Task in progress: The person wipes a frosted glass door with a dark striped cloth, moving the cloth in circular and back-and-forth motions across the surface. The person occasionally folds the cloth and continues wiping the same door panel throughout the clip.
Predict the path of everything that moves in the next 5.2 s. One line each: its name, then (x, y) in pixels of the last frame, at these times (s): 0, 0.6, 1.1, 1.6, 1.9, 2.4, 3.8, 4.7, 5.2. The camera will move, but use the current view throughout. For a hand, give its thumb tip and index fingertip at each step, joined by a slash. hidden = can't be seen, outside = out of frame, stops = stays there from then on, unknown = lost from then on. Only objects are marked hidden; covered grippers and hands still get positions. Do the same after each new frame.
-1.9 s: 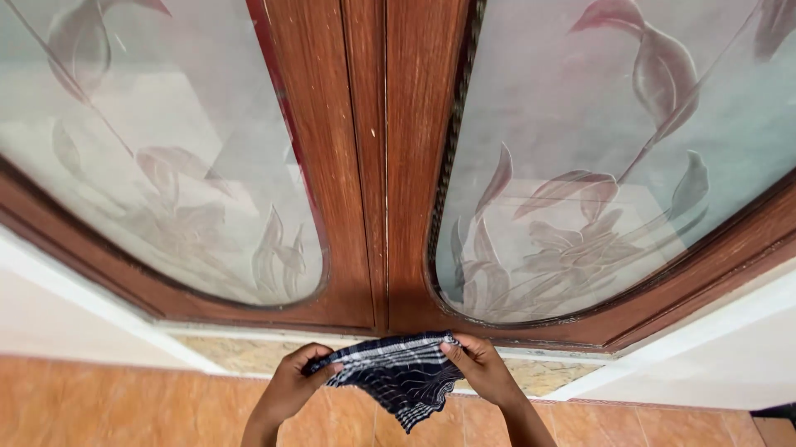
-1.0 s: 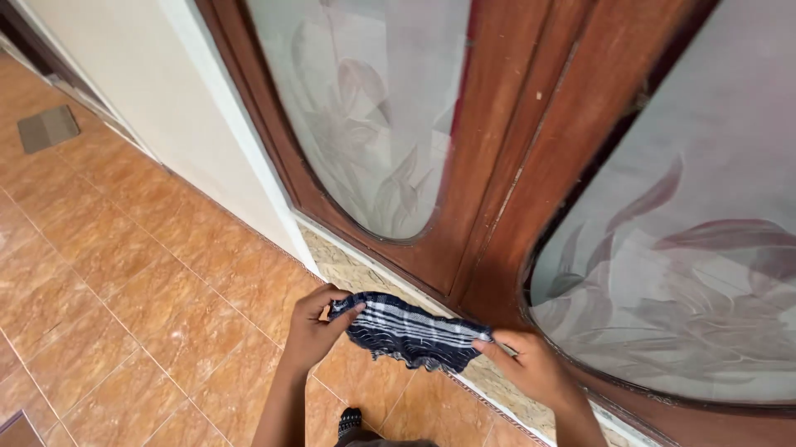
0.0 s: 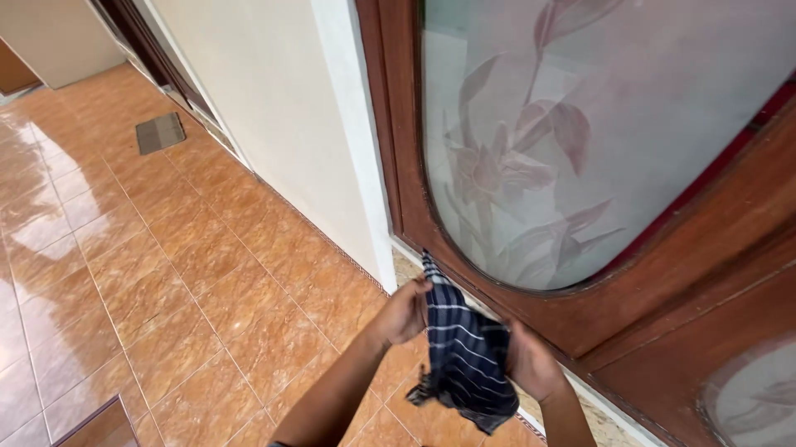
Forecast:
dark blue striped cloth: (465, 356) (466, 298) (523, 316) outside outside outside (528, 362) (474, 347) (436, 335)
left hand: (435, 286)/(438, 294) (439, 268)/(437, 270) (500, 279)/(490, 244) (684, 388)/(630, 296) outside outside/(780, 424) (482, 323)/(488, 320) (455, 356)/(459, 349) (414, 277)/(421, 280)
right hand: (516, 323)/(492, 305) (534, 288)/(540, 267) (616, 346)/(619, 331) outside outside outside (550, 353)/(557, 346) (462, 307)/(459, 300) (552, 337)/(481, 324)

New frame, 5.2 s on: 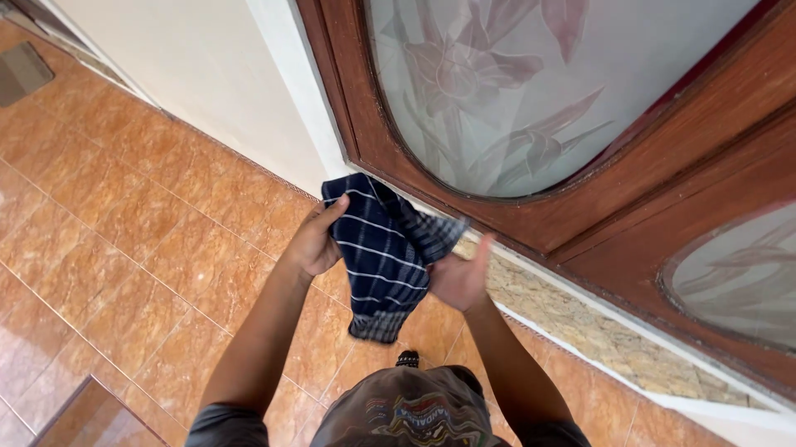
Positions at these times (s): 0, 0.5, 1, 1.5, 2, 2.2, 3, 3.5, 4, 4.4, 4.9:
dark blue striped cloth: (383, 252) (429, 257) (643, 318) outside outside (767, 329) (612, 68) (476, 77) outside outside (465, 48)
left hand: (350, 200)/(357, 201) (394, 236)/(393, 206) (576, 300)/(541, 225) (773, 312)/outside outside outside (570, 45)/(586, 9) (428, 40)/outside (417, 40)/outside (404, 36)/outside (388, 39)/outside
right hand: (492, 231)/(425, 233) (498, 244)/(463, 238) (697, 332)/(699, 309) outside outside (769, 298)/(779, 292) (607, 85)/(622, 39) (484, 92)/(468, 64) outside outside (440, 39)/(425, 30)

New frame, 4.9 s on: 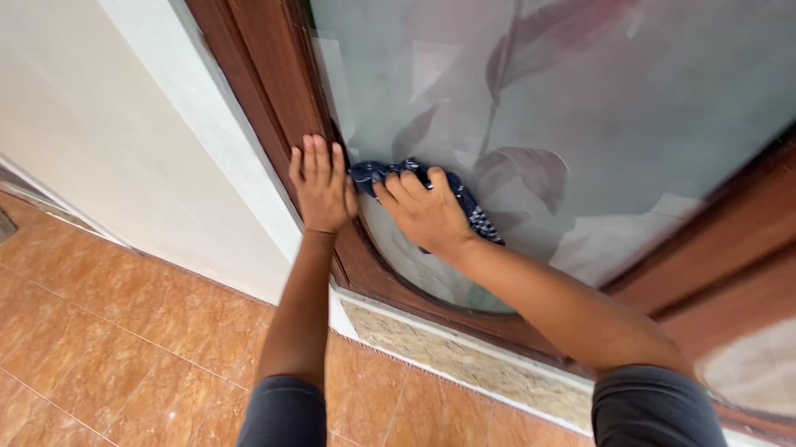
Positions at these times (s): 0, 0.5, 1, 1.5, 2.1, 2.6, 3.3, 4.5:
dark blue striped cloth: (425, 192) (546, 168) (596, 153) (522, 357) outside (581, 421) (318, 122) (370, 205)
left hand: (344, 178)/(337, 142) (389, 185)/(343, 150) (385, 235)/(345, 178) (479, 422)/(478, 389) (688, 443)/(659, 417) (597, 433)/(562, 386) (375, 154)/(325, 101) (410, 215)/(361, 190)
right hand: (398, 190)/(381, 181) (500, 202)/(521, 161) (526, 169)/(569, 133) (534, 352)/(519, 324) outside/(724, 437) (580, 408)/(552, 376) (517, 254)/(504, 251) (529, 269)/(521, 262)

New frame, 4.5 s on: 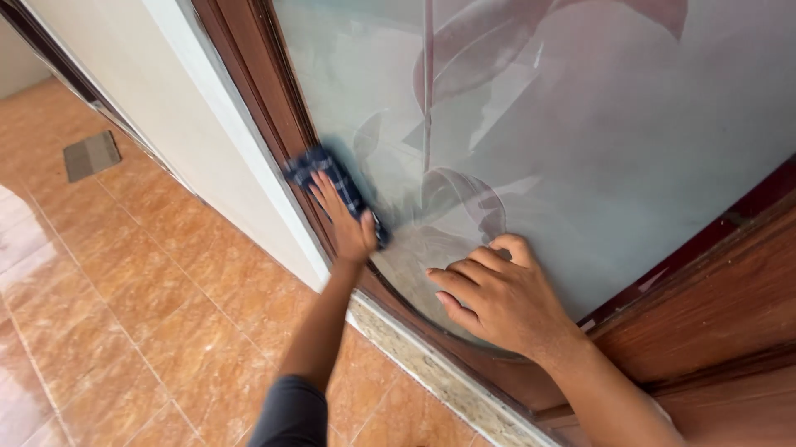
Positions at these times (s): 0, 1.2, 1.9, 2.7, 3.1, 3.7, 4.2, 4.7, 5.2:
dark blue striped cloth: (336, 192) (610, 242) (343, 229) (323, 206) (376, 299) (543, 306) outside (692, 428) (705, 154)
left hand: (371, 212)/(331, 177) (626, 314)/(651, 272) (375, 241)/(358, 236) (356, 228)/(342, 197) (398, 299)/(373, 295) (556, 349)/(559, 315) outside (596, 431)/(606, 399) (374, 262)/(375, 233)
right hand: (439, 288)/(434, 279) outside (434, 281)/(420, 274) (392, 306)/(387, 286) (403, 310)/(400, 287) outside/(637, 446) outside outside/(704, 419) (564, 179)/(614, 110)

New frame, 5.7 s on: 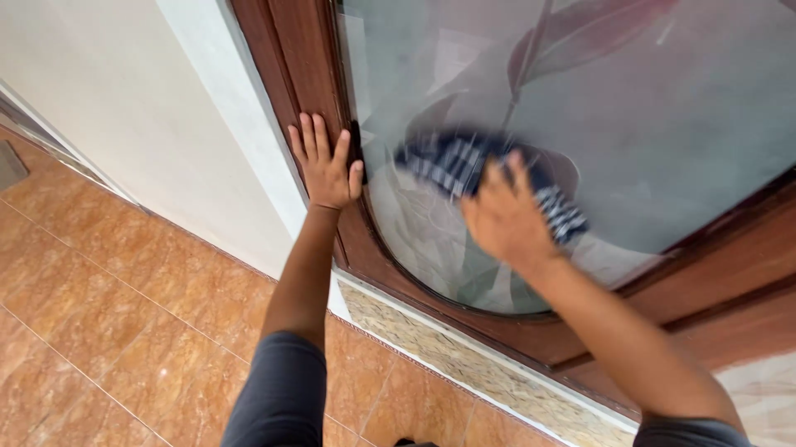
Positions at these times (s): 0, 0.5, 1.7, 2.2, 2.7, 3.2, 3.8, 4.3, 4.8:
dark blue striped cloth: (488, 176) (394, 178) (747, 142) (434, 279) (430, 198) (412, 174) (543, 394) outside outside
left hand: (362, 164)/(351, 127) (361, 174)/(346, 130) (387, 156)/(373, 115) (386, 196)/(372, 163) (366, 194)/(360, 166) (349, 272)/(354, 266) (492, 393)/(493, 361) outside outside
right hand: (462, 201)/(463, 189) (371, 195)/(374, 178) (636, 159)/(682, 117) (413, 291)/(413, 281) (415, 227)/(413, 205) (397, 196)/(380, 174) (576, 389)/(562, 356) outside outside

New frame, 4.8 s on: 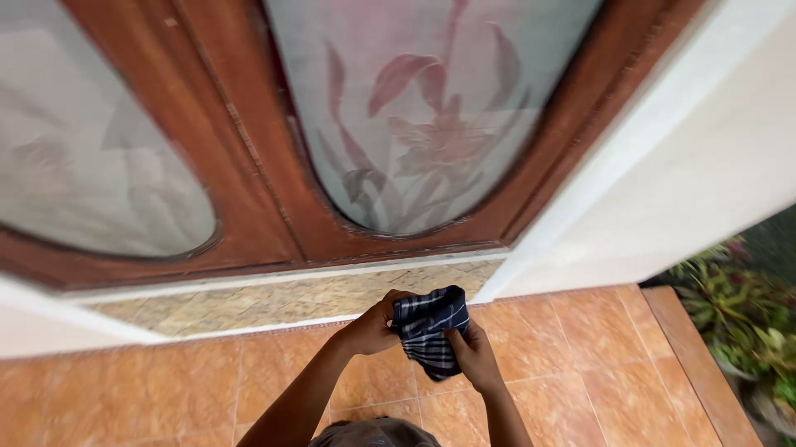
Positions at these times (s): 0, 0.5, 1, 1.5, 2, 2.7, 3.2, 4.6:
dark blue striped cloth: (430, 327) (293, 317) (41, 24) outside outside outside (14, 33) (280, 284)
left hand: (415, 333)/(421, 308) (274, 323)/(283, 299) (27, 265)/outside outside outside outside outside (138, 324)/(120, 304)
right hand: (447, 326)/(441, 328) (324, 288)/(299, 282) (45, 79)/outside outside outside (16, 250)/outside (20, 82)/outside (275, 308)/(266, 295)

